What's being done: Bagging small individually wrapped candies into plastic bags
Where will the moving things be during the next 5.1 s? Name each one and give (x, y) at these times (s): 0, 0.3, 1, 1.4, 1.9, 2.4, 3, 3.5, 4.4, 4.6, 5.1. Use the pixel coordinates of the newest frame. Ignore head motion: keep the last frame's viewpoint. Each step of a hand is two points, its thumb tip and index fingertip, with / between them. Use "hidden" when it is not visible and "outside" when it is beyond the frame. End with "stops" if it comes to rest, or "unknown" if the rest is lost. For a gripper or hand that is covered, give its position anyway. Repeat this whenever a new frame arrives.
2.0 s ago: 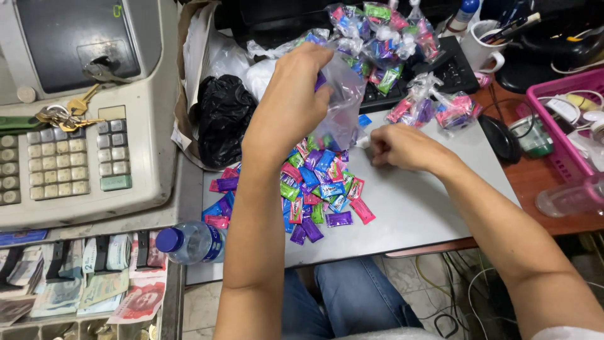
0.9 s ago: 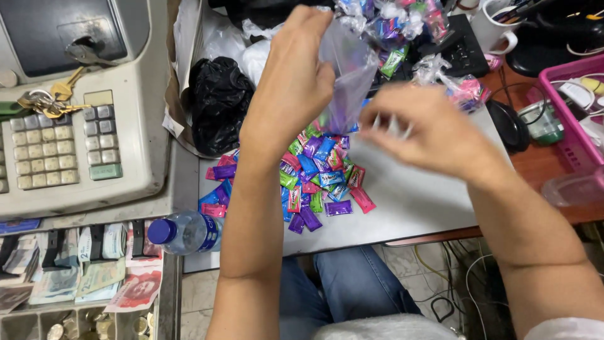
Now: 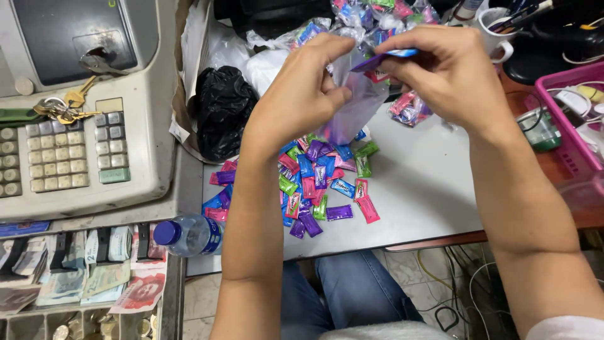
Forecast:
clear plastic candy bag: (355, 102) (354, 100) (343, 96) (353, 87) (361, 186) (301, 222) (340, 268) (351, 296) (353, 285) (354, 285) (354, 296)
small bunch of wrapped candies: (382, 60) (382, 56) (359, 38) hidden hidden hidden hidden hidden hidden hidden hidden
left hand: (347, 94)/(357, 47) (350, 95)/(361, 46) (346, 75)/(349, 28) (327, 39)/(349, 23) (340, 181)/(395, 162) (323, 261)/(341, 284) (330, 323)/(338, 323) (348, 329)/(373, 311) (364, 320)/(352, 318) (370, 321)/(345, 326) (379, 326)/(360, 302)
right hand: (383, 64)/(377, 49) (383, 57)/(368, 47) (354, 47)/(339, 34) (351, 79)/outside (402, 272)/(408, 252) (482, 258)/(459, 289) outside (366, 314)/(376, 305) (375, 324)/(379, 315) (374, 324)/(379, 321) (382, 334)/(377, 331)

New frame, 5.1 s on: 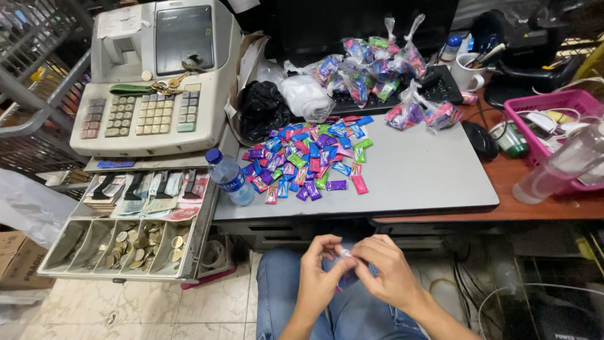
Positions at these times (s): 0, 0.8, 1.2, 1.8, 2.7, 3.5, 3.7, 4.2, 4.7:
clear plastic candy bag: (345, 267) (372, 122) stops
clear plastic candy bag: hidden hidden (316, 98) (307, 91) (302, 88) (304, 88) (301, 87) (310, 96) (303, 99)
bundle of white plastic bags: (306, 97) (306, 97) (295, 86) (291, 84) (288, 83) (287, 83) (286, 83) (292, 87) (292, 86)
left hand: (354, 260)/(341, 242) (305, 112)/(301, 90) (309, 118)/(317, 92) (304, 123)/(308, 115) (304, 124)/(305, 112) (304, 125)/(303, 108) (304, 125)/(301, 105) (305, 125)/(299, 101) (307, 123)/(297, 106)
right hand: (354, 260)/(351, 258) (332, 113)/(318, 107) (308, 101)/(307, 99) (300, 98)/(306, 94) (299, 96)/(302, 90) (295, 94)/(299, 91) (294, 96)/(299, 92) (310, 102)/(310, 96) (310, 112)/(315, 101)

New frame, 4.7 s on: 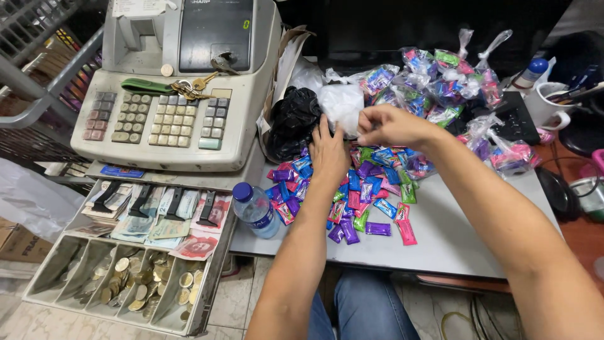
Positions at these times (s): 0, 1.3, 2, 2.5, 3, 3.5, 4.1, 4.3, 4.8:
clear plastic candy bag: (420, 165) (420, 165) (420, 165) (420, 165) (420, 165) (420, 165) (420, 165) (436, 164) (475, 161)
clear plastic candy bag: (355, 127) outside (379, 322) (384, 339) (339, 331) (359, 333) (378, 322) (353, 331) (343, 321)
bundle of white plastic bags: (341, 107) (350, 127) stops
green wrapped candy: (409, 194) (409, 194) (409, 194) (409, 194) (408, 228) (407, 276) (372, 328) hidden hidden
left hand: (349, 148)/(339, 127) (395, 325)/(388, 291) (357, 321)/(337, 292) (356, 320)/(339, 316) outside (351, 321)/(371, 299) (358, 323)/(377, 315) (344, 332)/(359, 310) (333, 328)/(350, 316)
right hand: (360, 143)/(369, 131) outside/(407, 313) (401, 315)/(406, 291) (399, 322)/(401, 325) (402, 201)/(400, 196) (416, 283)/(415, 275) (411, 286)/(395, 294) (436, 183)/(409, 164) (412, 163)/(397, 149)

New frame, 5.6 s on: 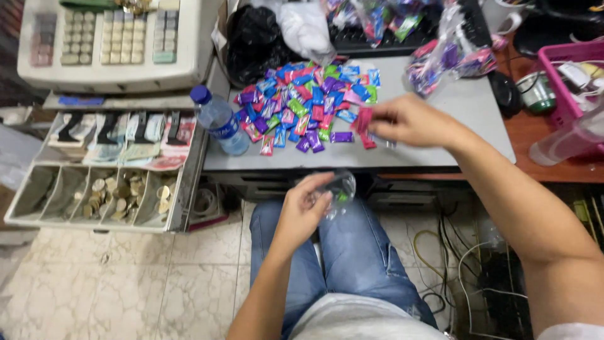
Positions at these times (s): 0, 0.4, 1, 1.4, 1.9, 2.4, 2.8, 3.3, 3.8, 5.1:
clear plastic candy bag: (336, 194) (333, 186) (330, 207) (342, 201) (347, 199) (346, 193) (345, 193) (346, 196) (339, 193) (336, 192)
red wrapped candies: (363, 120) (340, 175) hidden hidden hidden hidden hidden hidden hidden hidden
green wrapped candy: (372, 93) (372, 93) (372, 93) (372, 93) (372, 93) (375, 87) (390, 103) hidden hidden hidden
left hand: (329, 197)/(334, 178) (338, 192)/(332, 167) (338, 206)/(330, 172) (341, 211)/(335, 179) (345, 207)/(339, 178) (344, 207)/(337, 175) (342, 206)/(335, 175) (351, 205)/(341, 171) (339, 207)/(330, 176) (338, 205)/(327, 174)
right hand: (371, 129)/(363, 127) (358, 174)/(359, 173) (337, 206)/(327, 198) (363, 142)/(350, 129) (375, 137)/(367, 137) (358, 94)/(369, 82) (374, 99)/(376, 86) (349, 193)/(346, 181) (351, 116)/(354, 103) (348, 154)/(353, 143)

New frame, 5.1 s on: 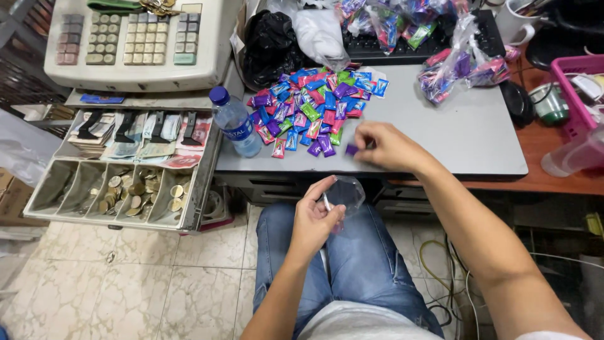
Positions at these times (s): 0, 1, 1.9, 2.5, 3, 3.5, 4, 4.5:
clear plastic candy bag: (344, 195) (350, 185) (351, 189) (350, 191) (351, 192) (342, 202) (331, 240) (273, 215)
light pink wrapped candy: (373, 108) (373, 108) (366, 110) (383, 113) (383, 122) hidden hidden hidden
left hand: (345, 208)/(335, 177) (349, 196)/(339, 165) (350, 199)/(338, 168) (349, 202)/(337, 170) (350, 204)/(339, 171) (343, 205)/(336, 176) (319, 218)/(352, 234) (281, 207)/(285, 229)
right hand: (357, 158)/(362, 148) (380, 96)/(379, 84) (375, 119)/(368, 115) (379, 116)/(385, 106) (381, 128)/(387, 118) (354, 205)/(345, 206) (330, 234)/(337, 232) (354, 233)/(358, 251)

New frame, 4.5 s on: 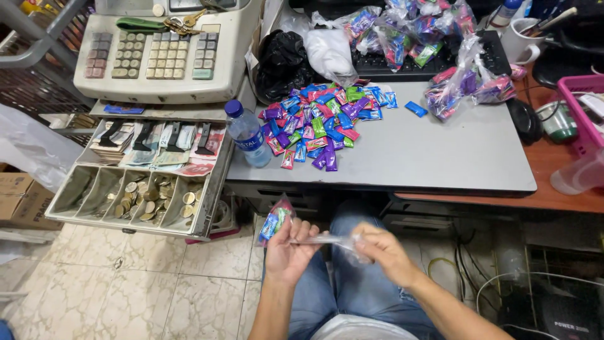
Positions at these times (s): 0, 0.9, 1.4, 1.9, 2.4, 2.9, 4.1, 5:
clear plastic candy bag: (278, 224) (335, 265) (332, 263) (333, 249) (330, 230) (329, 237) (455, 92) (474, 118)
left hand: (287, 216)/(290, 238) (328, 244)/(336, 243) (324, 250)/(335, 228) (325, 250)/(334, 234) (336, 246)/(323, 229) (333, 237)/(327, 227) (350, 203)/(353, 201) (340, 86)/(334, 67)
right hand: (358, 244)/(362, 262) (340, 240)/(347, 247) (333, 250)/(341, 232) (334, 259)/(334, 245) (340, 245)/(335, 243) (339, 240)/(335, 236) (446, 82)/(449, 65) (342, 65)/(344, 61)

